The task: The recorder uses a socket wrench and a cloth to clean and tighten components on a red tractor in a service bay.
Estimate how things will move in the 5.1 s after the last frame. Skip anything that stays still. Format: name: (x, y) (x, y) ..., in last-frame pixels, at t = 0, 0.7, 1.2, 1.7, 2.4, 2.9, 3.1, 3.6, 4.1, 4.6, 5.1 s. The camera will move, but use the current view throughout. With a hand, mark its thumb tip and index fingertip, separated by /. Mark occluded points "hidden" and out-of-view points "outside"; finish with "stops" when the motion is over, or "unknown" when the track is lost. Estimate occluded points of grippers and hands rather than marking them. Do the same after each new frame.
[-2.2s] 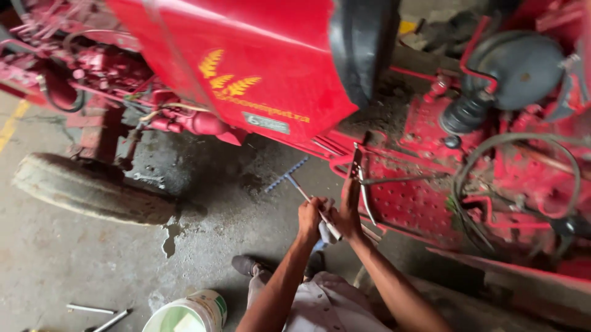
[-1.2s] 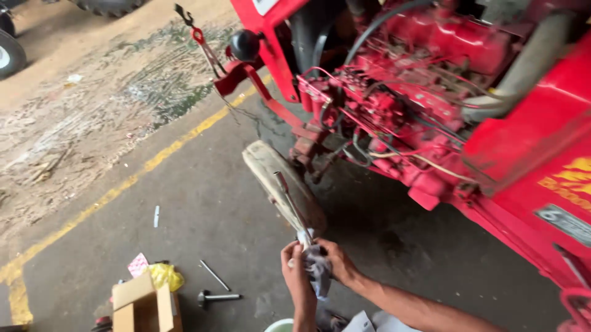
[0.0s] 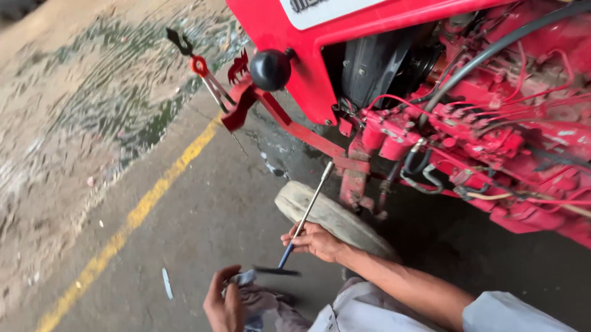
blue T-handle socket wrench: (302, 222) (241, 189) (194, 127) (197, 106) (217, 44) (263, 14) (270, 8) outside outside outside outside
blue and white cloth: (246, 293) (119, 246) (106, 166) (111, 66) outside outside outside outside outside outside outside
left hand: (231, 284)/(236, 269) (116, 215)/(123, 207) (104, 138)/(116, 140) (94, 49)/(100, 46) outside outside outside outside outside outside outside
right hand: (294, 240)/(292, 233) (186, 181)/(183, 176) (120, 112)/(116, 111) (110, 45)/(109, 43) outside outside outside outside outside outside outside

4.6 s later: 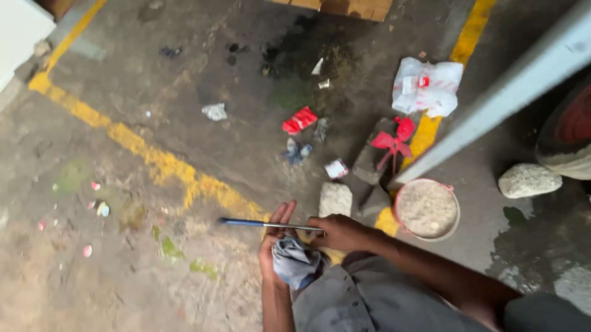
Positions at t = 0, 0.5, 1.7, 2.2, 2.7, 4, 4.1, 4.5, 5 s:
blue T-handle socket wrench: (275, 225) (260, 158) (342, 58) outside outside hidden hidden hidden hidden
blue and white cloth: (295, 262) (226, 160) outside outside outside outside outside outside outside
left hand: (274, 234)/(280, 203) (217, 138)/(226, 118) outside outside outside outside outside outside outside
right hand: (315, 244)/(313, 232) (266, 150)/(270, 146) outside outside outside outside outside outside outside

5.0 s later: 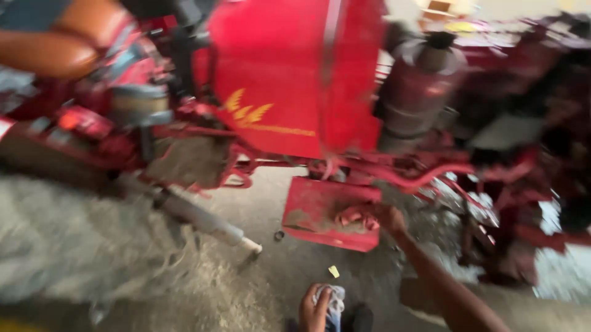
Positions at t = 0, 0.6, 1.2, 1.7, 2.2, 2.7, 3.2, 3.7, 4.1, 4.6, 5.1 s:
blue and white cloth: (331, 304) (348, 269) (390, 274) (437, 246) (447, 233) (442, 230) (441, 236) (434, 238) (438, 265) outside outside
small red rag: (356, 219) (431, 227) (474, 282) (484, 231) hidden hidden hidden hidden (496, 246) outside outside
left hand: (327, 288)/(327, 285) (362, 248)/(366, 252) (411, 261)/(416, 261) (445, 240)/(446, 237) (448, 234)/(450, 231) (443, 231)/(445, 228) (444, 235)/(445, 232) (440, 235)/(444, 232) (452, 262)/(456, 261) outside outside
right hand: (373, 213)/(368, 211) (455, 249)/(455, 242) (496, 294)/(494, 287) (492, 235)/(488, 233) (479, 186)/(474, 181) (465, 184)/(460, 178) (459, 204)/(455, 199) (461, 192)/(456, 189) (510, 255)/(506, 242) outside outside

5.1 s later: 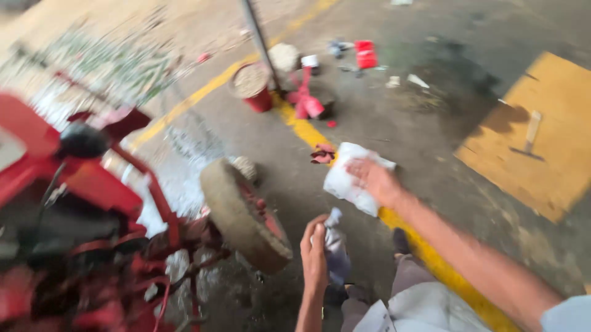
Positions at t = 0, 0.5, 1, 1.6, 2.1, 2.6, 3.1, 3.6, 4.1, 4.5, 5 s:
blue and white cloth: (335, 247) (501, 235) outside outside outside outside outside outside outside outside outside
small red rag: (322, 154) (442, 156) hidden hidden hidden hidden hidden hidden hidden hidden hidden
left hand: (321, 227)/(329, 219) outside outside outside outside outside outside outside outside outside outside
right hand: (366, 163)/(352, 161) (515, 213)/(497, 209) outside outside outside outside outside outside outside outside outside

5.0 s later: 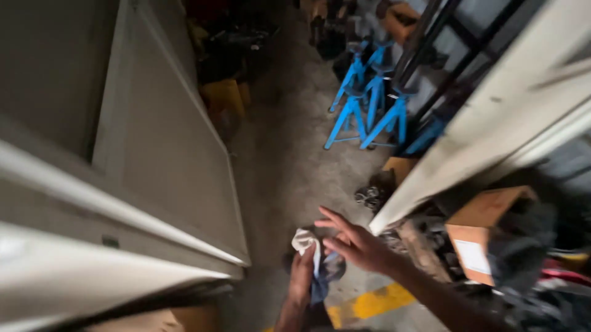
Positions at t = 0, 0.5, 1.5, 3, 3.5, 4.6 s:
blue and white cloth: (312, 258) (286, 112) (244, 14) (247, 49) (254, 62) (247, 36)
left hand: (317, 248)/(326, 247) (291, 106)/(297, 113) (242, 7)/(246, 15) (239, 48)/(244, 53) (244, 62)/(249, 67) (240, 36)/(243, 39)
right hand: (329, 244)/(326, 210) (295, 108)/(298, 97) outside (254, 51)/(252, 50) (254, 44)/(254, 45) (251, 32)/(253, 32)

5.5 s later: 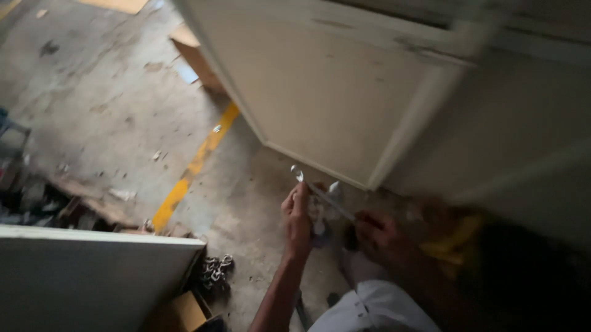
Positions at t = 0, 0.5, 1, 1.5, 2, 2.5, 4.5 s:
blue and white cloth: (320, 217) (178, 132) (111, 115) (54, 16) outside outside hidden
silver spanner: (325, 196) (204, 131) (106, 75) (43, 21) outside outside outside
left hand: (297, 186)/(314, 182) (156, 126)/(155, 122) (100, 113)/(103, 110) (44, 12)/(45, 10) outside outside unknown
right hand: (362, 230)/(356, 222) (222, 134)/(224, 137) (92, 59)/(92, 65) (59, 2)/(60, 5) outside outside outside

